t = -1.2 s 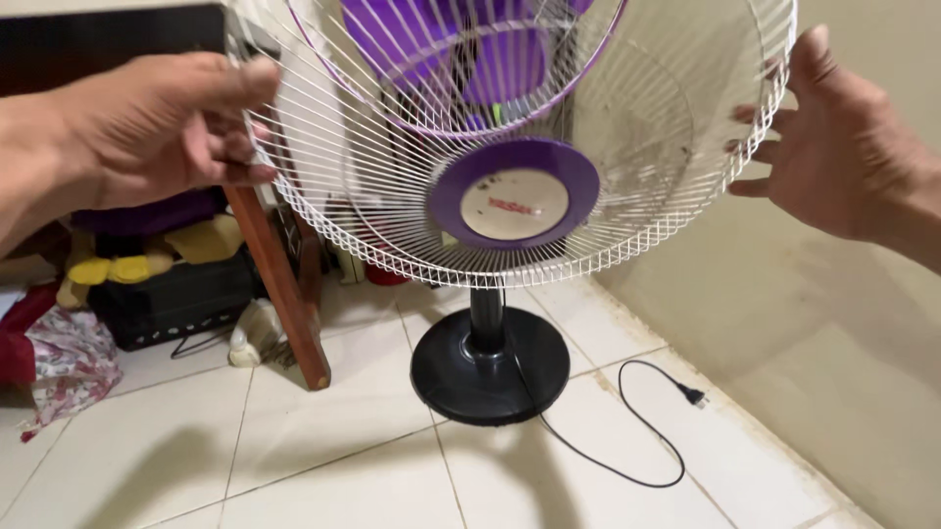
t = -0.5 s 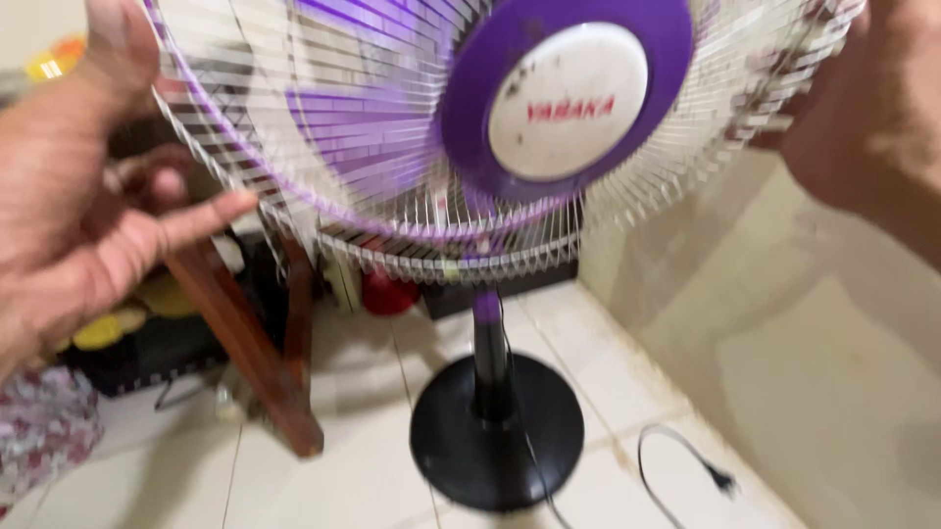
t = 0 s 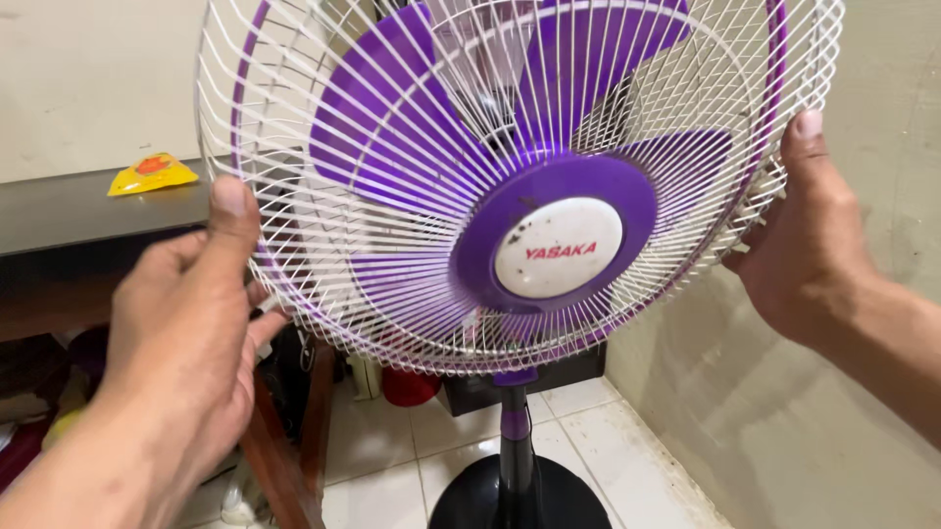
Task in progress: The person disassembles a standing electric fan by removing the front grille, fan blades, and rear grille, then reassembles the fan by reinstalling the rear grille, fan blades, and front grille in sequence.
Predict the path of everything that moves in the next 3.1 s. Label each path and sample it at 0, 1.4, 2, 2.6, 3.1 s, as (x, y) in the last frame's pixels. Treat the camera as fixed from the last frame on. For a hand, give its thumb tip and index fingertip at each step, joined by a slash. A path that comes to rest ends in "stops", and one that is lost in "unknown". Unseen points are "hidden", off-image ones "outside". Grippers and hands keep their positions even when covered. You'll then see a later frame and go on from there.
white wire front fan grille with purple hub: (541, 198) (526, 194) (517, 184) stops
left hand: (226, 189)/(253, 246) (254, 191)/(225, 116) (258, 15)/outside outside outside
right hand: (813, 120)/(764, 128) (779, 92)/(747, 78) outside outside outside

